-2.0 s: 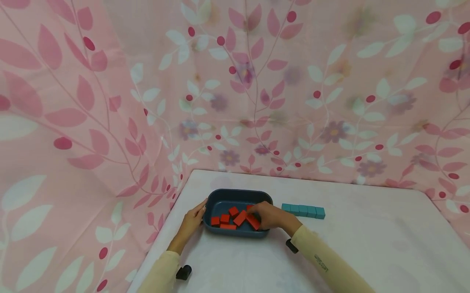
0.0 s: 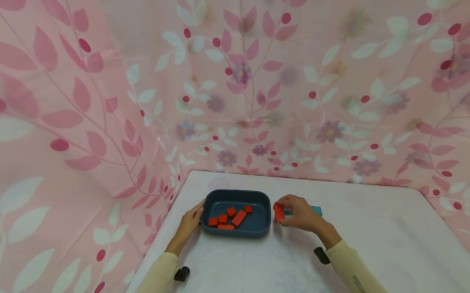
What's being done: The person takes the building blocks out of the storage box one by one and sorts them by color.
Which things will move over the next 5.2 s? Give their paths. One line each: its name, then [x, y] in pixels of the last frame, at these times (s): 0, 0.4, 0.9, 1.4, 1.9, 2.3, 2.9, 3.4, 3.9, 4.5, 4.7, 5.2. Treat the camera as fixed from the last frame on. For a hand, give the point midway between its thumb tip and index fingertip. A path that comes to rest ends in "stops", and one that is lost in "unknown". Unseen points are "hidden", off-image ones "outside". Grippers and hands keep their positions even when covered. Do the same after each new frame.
long red block: [279, 212] [284, 224] [285, 232] stops
right hand: [275, 215] [280, 226] [280, 233] [279, 234] [280, 234] [279, 233] [256, 205] [244, 203] [242, 210] stops

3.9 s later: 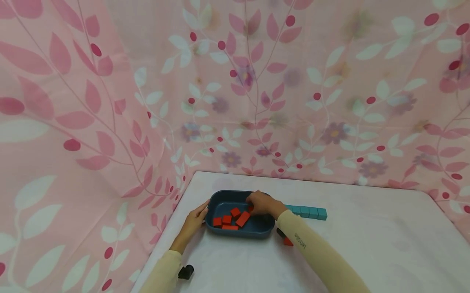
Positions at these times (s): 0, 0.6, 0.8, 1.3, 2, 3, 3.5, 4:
red cube block: [250, 209] [249, 211] [249, 211] [251, 210] [264, 204] [299, 226] [299, 231] [298, 234]
right hand: [246, 211] [246, 214] [246, 214] [248, 212] [259, 208] [293, 229] stops

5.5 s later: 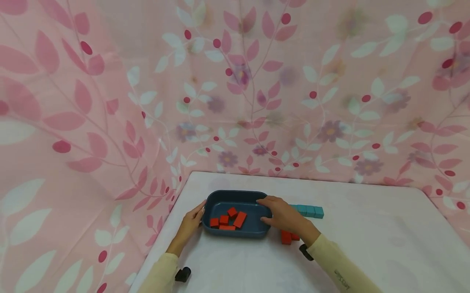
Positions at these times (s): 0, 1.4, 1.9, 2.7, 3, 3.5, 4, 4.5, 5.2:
long red block: [239, 220] [239, 220] [244, 215] [285, 212] [301, 220] [306, 231] [303, 235] stops
right hand: [258, 213] [235, 224] [241, 216] [279, 213] [294, 222] [300, 235] [297, 239] [296, 240] [279, 220]

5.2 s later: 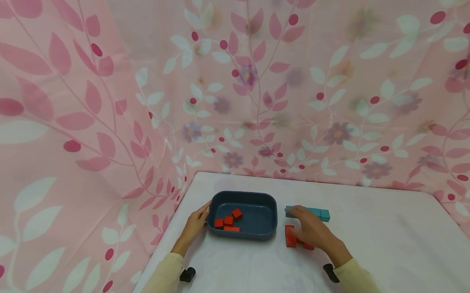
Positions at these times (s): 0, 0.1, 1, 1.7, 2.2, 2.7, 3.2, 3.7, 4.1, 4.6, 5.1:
red cube block: [237, 214] [237, 214] [237, 214] [237, 213] [237, 213] [241, 210] [256, 207] [281, 206] [302, 210] [316, 222] [319, 234]
right hand: [285, 222] [278, 218] [237, 211] [234, 214] [234, 217] [238, 213] [252, 209] [277, 209] [298, 213] [313, 227] [316, 237]

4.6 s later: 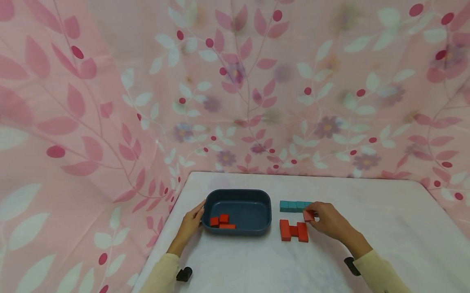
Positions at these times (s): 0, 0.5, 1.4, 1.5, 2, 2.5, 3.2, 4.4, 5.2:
red cube block: [308, 216] [312, 227] [311, 230] stops
right hand: [305, 220] [309, 230] [306, 234] [307, 233] [300, 222] [272, 211] [233, 218] [219, 220] [222, 218]

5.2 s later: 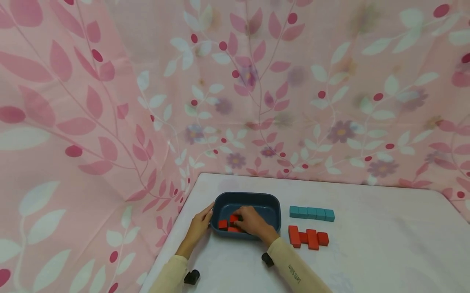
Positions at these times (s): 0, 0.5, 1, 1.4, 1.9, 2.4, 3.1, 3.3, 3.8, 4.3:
red cube block: [234, 219] [246, 215] [260, 211] [270, 211] [284, 212] [294, 213] [315, 221] [322, 225] [333, 232] [333, 237]
right hand: [231, 221] [243, 217] [257, 212] [267, 212] [280, 214] [293, 214] [313, 224] [321, 226] [332, 233] [330, 238]

